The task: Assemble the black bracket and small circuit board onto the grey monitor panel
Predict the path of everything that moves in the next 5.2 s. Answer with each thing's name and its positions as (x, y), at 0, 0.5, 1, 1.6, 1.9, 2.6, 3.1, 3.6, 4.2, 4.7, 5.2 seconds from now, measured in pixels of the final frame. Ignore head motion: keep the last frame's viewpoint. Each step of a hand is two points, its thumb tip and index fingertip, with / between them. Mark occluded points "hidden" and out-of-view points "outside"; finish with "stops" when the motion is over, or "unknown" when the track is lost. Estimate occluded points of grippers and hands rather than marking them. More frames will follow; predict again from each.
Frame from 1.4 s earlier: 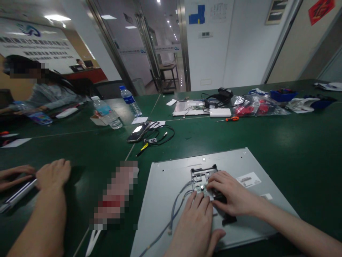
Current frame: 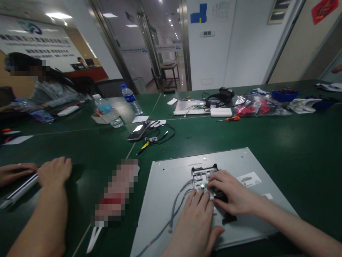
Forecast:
left hand: (224, 228)/(217, 205) (226, 228)/(217, 204) (227, 237)/(221, 210) (226, 229)/(219, 206) (226, 229)/(220, 209) (227, 232)/(220, 210) (227, 233)/(222, 213) (225, 229)/(218, 207) (228, 233)/(218, 203) (229, 246)/(220, 217) (228, 253)/(222, 218)
right hand: (216, 201)/(208, 191) (216, 200)/(208, 191) (215, 199)/(209, 191) (217, 200)/(208, 191) (217, 200)/(209, 191) (216, 200)/(208, 191) (217, 201)/(209, 191) (215, 201)/(208, 192) (213, 189)/(207, 190) (214, 193)/(207, 188) (214, 200)/(207, 189)

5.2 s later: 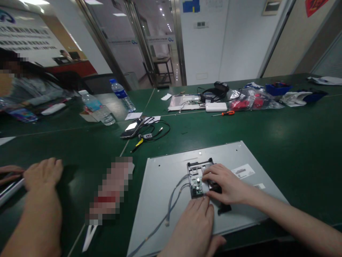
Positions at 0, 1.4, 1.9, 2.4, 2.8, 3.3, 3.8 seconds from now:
right hand: (209, 194)/(202, 183) (208, 195)/(202, 185) (206, 188)/(202, 183) (206, 185)/(203, 184) stops

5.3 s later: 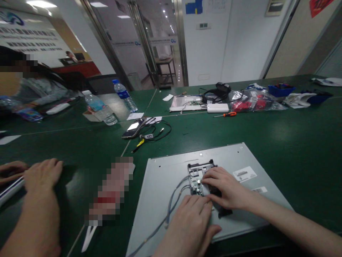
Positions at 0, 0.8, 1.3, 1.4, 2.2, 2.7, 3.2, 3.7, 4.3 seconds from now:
left hand: (217, 229)/(217, 209) (215, 216)/(214, 205) (215, 216)/(214, 202) (215, 216)/(215, 202) (215, 219)/(214, 201) (216, 221)/(214, 203) (210, 230)/(214, 203) (206, 234)/(212, 213) (164, 222)/(159, 192)
right hand: (209, 196)/(200, 186) (211, 199)/(201, 187) (212, 197)/(203, 187) (212, 196)/(203, 185) (211, 196)/(202, 186) (209, 184)/(202, 184) (209, 185)/(201, 181) (213, 181)/(205, 174) (244, 188)/(240, 167)

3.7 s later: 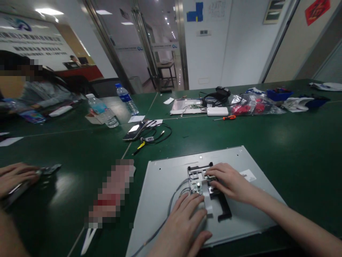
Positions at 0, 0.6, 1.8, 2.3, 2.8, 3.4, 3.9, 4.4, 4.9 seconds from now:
grey monitor panel with black bracket and circuit board: (204, 196) (203, 196) (191, 217) (213, 208) (233, 200) (254, 192) (222, 198) (200, 199) (198, 200)
left hand: (206, 235)/(212, 215) (164, 224)/(159, 194) outside/(161, 220) outside outside (197, 211)/(199, 200) (193, 182)/(189, 167) (179, 183)/(174, 167) (198, 181)/(201, 172)
right hand: (212, 183)/(205, 176) (244, 191)/(239, 169) (165, 222)/(169, 200) unknown

